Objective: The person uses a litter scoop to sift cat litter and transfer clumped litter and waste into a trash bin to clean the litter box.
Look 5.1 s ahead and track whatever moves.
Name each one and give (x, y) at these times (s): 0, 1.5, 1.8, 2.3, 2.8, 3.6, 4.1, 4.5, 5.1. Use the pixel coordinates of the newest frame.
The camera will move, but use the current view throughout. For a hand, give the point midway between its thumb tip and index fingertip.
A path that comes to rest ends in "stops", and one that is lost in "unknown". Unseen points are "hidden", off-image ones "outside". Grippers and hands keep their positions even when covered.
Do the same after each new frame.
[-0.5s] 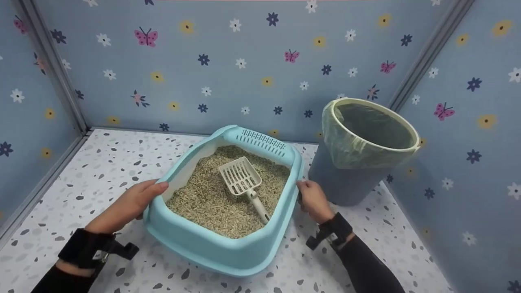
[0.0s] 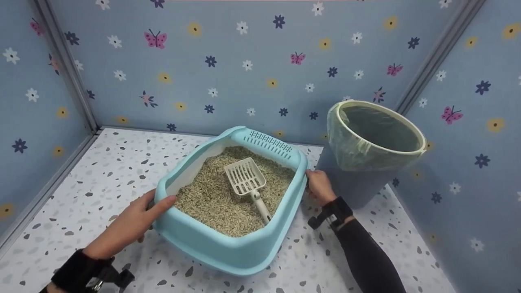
light blue litter box: (232, 199) (229, 195) (233, 192) (234, 191) (235, 184) (235, 183) stops
left hand: (164, 187) (157, 178) (160, 162) (161, 180) (160, 165) (158, 174) (160, 179) (155, 170) (152, 177)
right hand: (301, 171) (314, 181) (314, 193) (313, 180) (314, 194) (311, 187) (309, 182) (308, 190) (307, 179)

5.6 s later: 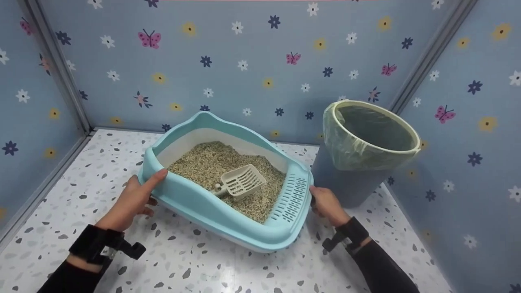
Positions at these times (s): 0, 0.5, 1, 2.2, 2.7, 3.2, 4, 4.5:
left hand: (152, 170) (149, 169) (160, 167) (180, 175) (176, 165) (183, 178) (177, 173) (179, 182)
right hand: (303, 187) (305, 180) (307, 184) (295, 177) (294, 194) (285, 178) (286, 192) (281, 181)

